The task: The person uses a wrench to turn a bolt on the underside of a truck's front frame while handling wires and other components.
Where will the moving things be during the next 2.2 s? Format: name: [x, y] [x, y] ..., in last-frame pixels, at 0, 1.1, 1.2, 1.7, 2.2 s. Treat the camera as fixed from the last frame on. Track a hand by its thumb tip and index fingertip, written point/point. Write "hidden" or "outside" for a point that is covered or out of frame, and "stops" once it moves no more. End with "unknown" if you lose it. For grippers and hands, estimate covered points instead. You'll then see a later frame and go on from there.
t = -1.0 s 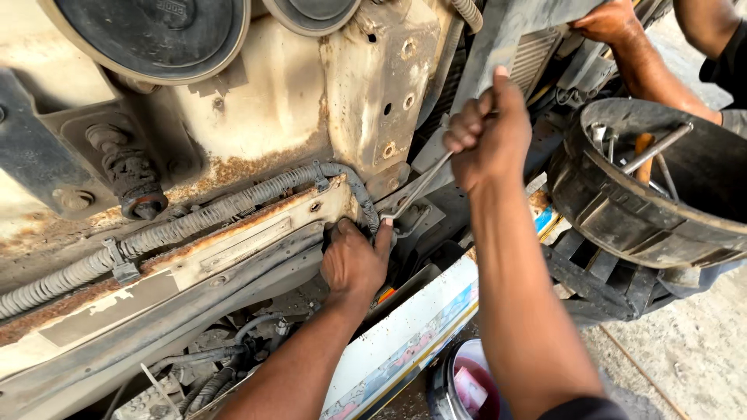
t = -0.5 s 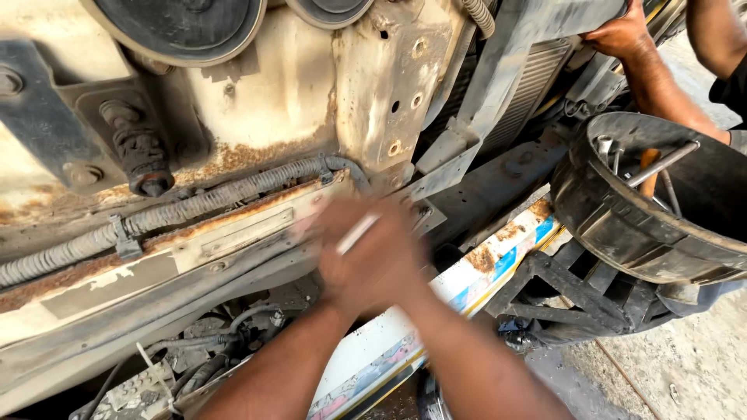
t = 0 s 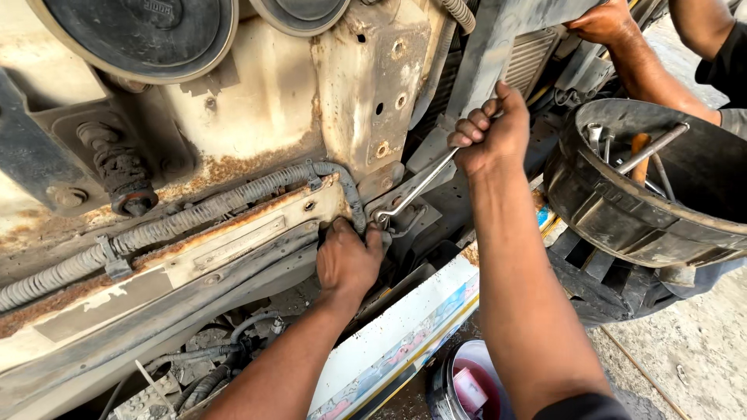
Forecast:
silver metal wrench: [437, 171] [432, 176] [438, 176] [414, 183] [423, 191]
right hand: [502, 84]/[496, 113] [494, 81]/[495, 116] [499, 88]/[502, 117] [451, 106]/[444, 118] [422, 157]/[425, 178]

